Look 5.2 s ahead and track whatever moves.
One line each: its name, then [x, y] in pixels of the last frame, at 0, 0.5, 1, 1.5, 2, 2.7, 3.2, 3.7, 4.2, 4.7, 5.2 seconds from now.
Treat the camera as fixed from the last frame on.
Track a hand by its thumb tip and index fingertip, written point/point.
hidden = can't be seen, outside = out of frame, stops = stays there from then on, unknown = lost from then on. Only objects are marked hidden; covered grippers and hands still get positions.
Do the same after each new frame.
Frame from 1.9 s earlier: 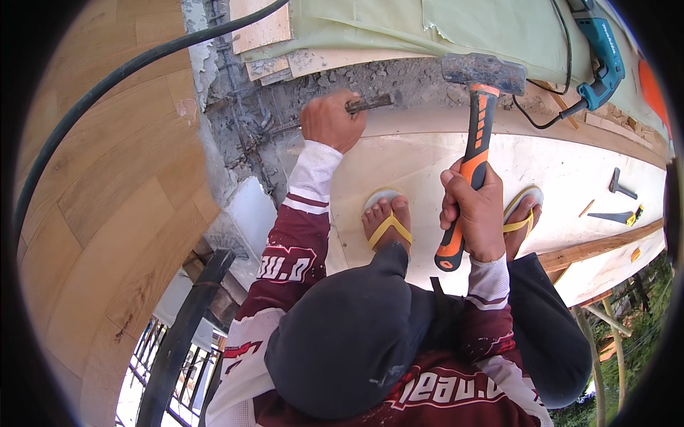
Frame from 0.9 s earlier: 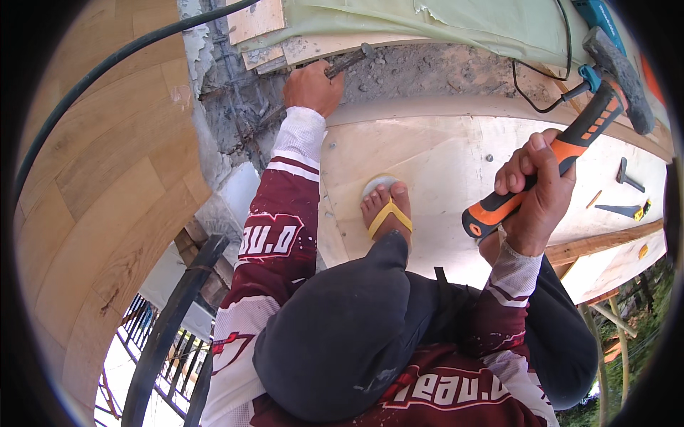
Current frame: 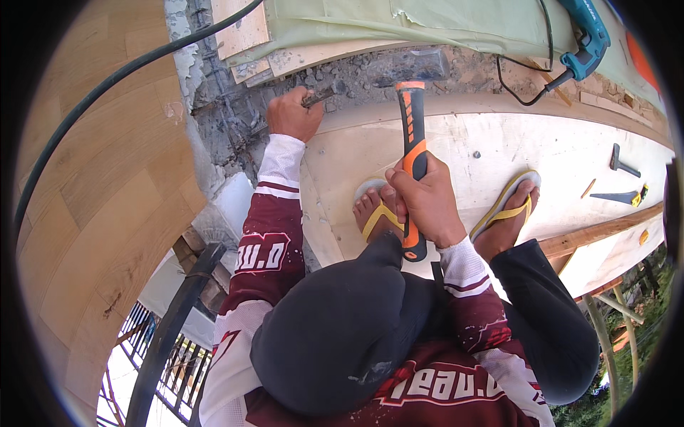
sledgehammer with orange and black handle: [414, 141] [396, 145] [511, 133] [501, 135] [504, 135] [498, 123] [397, 127] [406, 133] [463, 118] [443, 124] [515, 115]
steel chisel: [293, 107] [291, 107] [331, 115] [304, 117] [300, 106] [296, 93] [292, 95] [285, 98] [316, 139] [318, 131] [303, 108]
left hand: [317, 97]/[311, 97] [317, 98]/[310, 96] [359, 112]/[353, 108] [331, 108]/[325, 101] [327, 88]/[317, 84] [319, 65]/[308, 70] [321, 72]/[308, 75] [304, 74]/[298, 79] [343, 126]/[333, 138] [345, 118]/[337, 125] [332, 96]/[327, 85]
right hand: [391, 174]/[397, 179] [377, 185]/[386, 187] [478, 140]/[483, 146] [455, 157]/[464, 158] [460, 152]/[467, 157] [461, 144]/[467, 148] [379, 154]/[389, 153] [387, 160]/[397, 162] [435, 141]/[441, 143] [416, 148]/[424, 150] [479, 126]/[484, 127]

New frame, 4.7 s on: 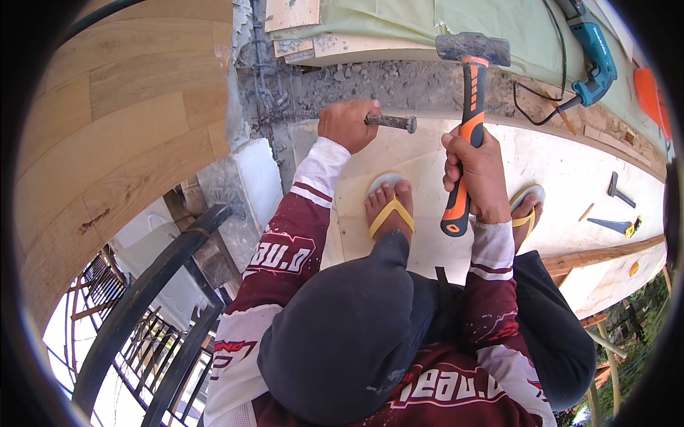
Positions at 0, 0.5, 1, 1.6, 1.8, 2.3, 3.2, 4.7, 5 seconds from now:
sledgehammer with orange and black handle: [472, 120] [535, 118] [442, 127] [450, 131] [500, 121] [491, 124] hidden outside outside
steel chisel: [347, 116] [334, 95] [333, 87] [333, 90] [331, 89] [340, 113] [390, 117] [384, 162] [392, 134]
left hand: [376, 108]/[366, 115] [364, 89]/[361, 78] [359, 79]/[354, 70] [358, 82]/[353, 75] [358, 78]/[352, 67] [366, 108]/[362, 112] [425, 106]/[405, 120] [421, 172]/[405, 174] [432, 139]/[406, 146]
right hand: [446, 137]/[452, 142] [505, 123]/[508, 127] [420, 145]/[425, 148] [428, 152]/[436, 155] [474, 131]/[479, 136] [465, 141]/[468, 146] unknown

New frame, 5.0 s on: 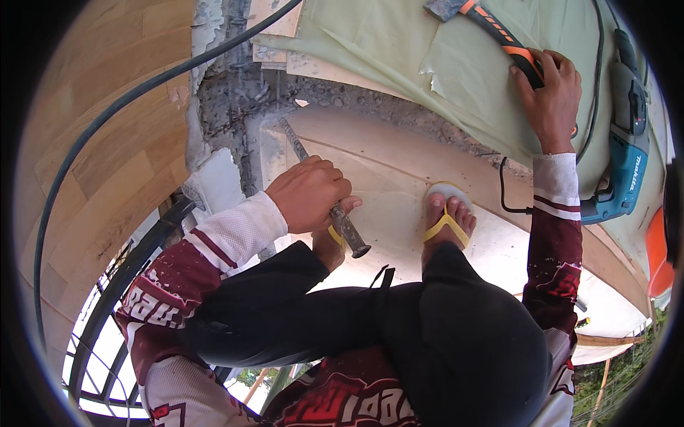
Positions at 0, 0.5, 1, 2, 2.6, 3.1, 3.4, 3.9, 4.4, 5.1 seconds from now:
sledgehammer with orange and black handle: [512, 45] [509, 45] [512, 46] [510, 36] [512, 76] [492, 140] [498, 139] [530, 216] [486, 170] [512, 151]
steel chisel: [321, 187] [326, 130] [309, 107] [315, 114] [288, 128] [293, 126] [295, 119] [273, 138] [350, 142] [312, 105]
left hand: [354, 204]/[332, 199] [357, 128]/[340, 136] [330, 110]/[332, 104] [340, 108]/[337, 112] [314, 111]/[307, 123] [317, 114]/[308, 125] [316, 106]/[307, 119] [292, 121]/[286, 135] [371, 139]/[364, 141] [337, 109]/[339, 101]
right hand: [521, 69]/[531, 49] [518, 66]/[530, 49] [519, 67]/[531, 50] [511, 55]/[529, 40] [506, 86]/[514, 106] [454, 164]/[467, 162] [457, 166]/[460, 158] [443, 214]/[454, 196] [428, 187]/[437, 178] [474, 161]/[472, 164]

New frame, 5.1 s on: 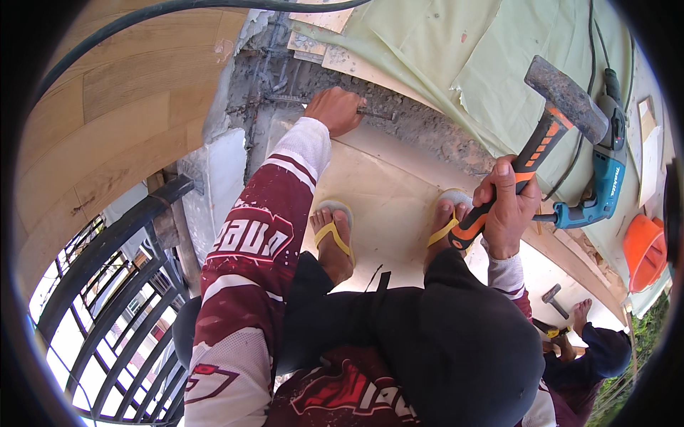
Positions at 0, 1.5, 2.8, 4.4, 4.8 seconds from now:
sledgehammer with orange and black handle: [532, 153] [491, 201] [493, 209] [541, 255] [489, 201]
left hand: [357, 113]/[358, 107] [362, 100]/[355, 93] [357, 106]/[352, 100] [361, 95]/[358, 86] [359, 105]/[351, 100]
right hand: [504, 159]/[498, 165] [464, 196]/[458, 200] [465, 212]/[459, 213] [543, 233]/[528, 237] [463, 205]/[459, 207]

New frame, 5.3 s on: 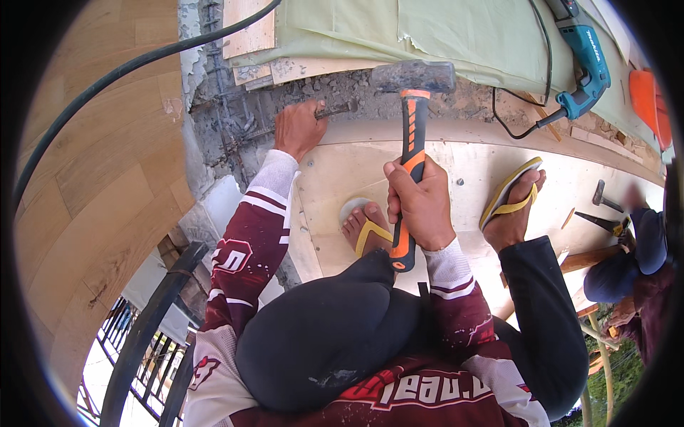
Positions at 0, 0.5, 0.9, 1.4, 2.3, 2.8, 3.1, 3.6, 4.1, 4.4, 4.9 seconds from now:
sledgehammer with orange and black handle: [414, 151] [392, 151] [471, 116] [451, 118] [468, 118] [532, 121] [563, 148] [577, 140] [559, 150] [403, 147] [591, 157]
left hand: [322, 113]/[320, 105] [319, 110]/[316, 102] [333, 113]/[323, 127] [328, 117]/[327, 108] [319, 107]/[316, 105] [328, 114]/[326, 106] [322, 102]/[319, 94] [321, 109]/[318, 101] [322, 108]/[319, 99] [325, 110]/[321, 105] [332, 115]/[331, 106]
right hand: [394, 167]/[399, 171] [396, 160]/[401, 167] [443, 121]/[446, 127] [427, 126]/[428, 131] [445, 137]/[446, 143] [523, 121]/[514, 126] [552, 112]/[539, 125] [565, 117]/[557, 121] [565, 129]/[551, 138] [414, 157]/[415, 165] [589, 130]/[580, 125]

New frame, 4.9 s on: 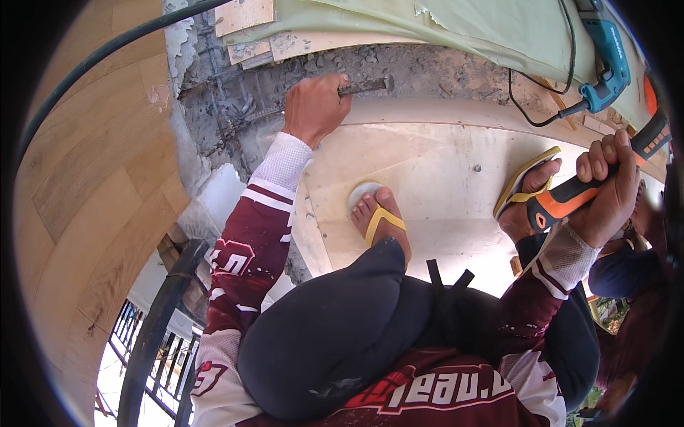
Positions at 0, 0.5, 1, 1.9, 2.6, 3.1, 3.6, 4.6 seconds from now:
sledgehammer with orange and black handle: [620, 162] [613, 166] [506, 122] [606, 151] [515, 105] [491, 108] [493, 108] [511, 168]
steel chisel: [315, 99] [308, 103] [298, 94] [301, 93] [315, 89] [319, 101] [309, 101] [314, 110]
left hand: [340, 93]/[338, 83] [335, 97]/[333, 86] [327, 83]/[322, 78] [329, 81]/[322, 77] [353, 78]/[333, 83] [352, 97]/[345, 93] [341, 99]/[336, 92] [351, 111]/[332, 110]
right hand: [620, 134]/[611, 127] [613, 146]/[604, 146] [480, 145]/[478, 148] [583, 109]/[576, 120] [490, 110]/[489, 113] [465, 115]/[465, 119] [469, 110]/[469, 115] [493, 147]/[487, 153]

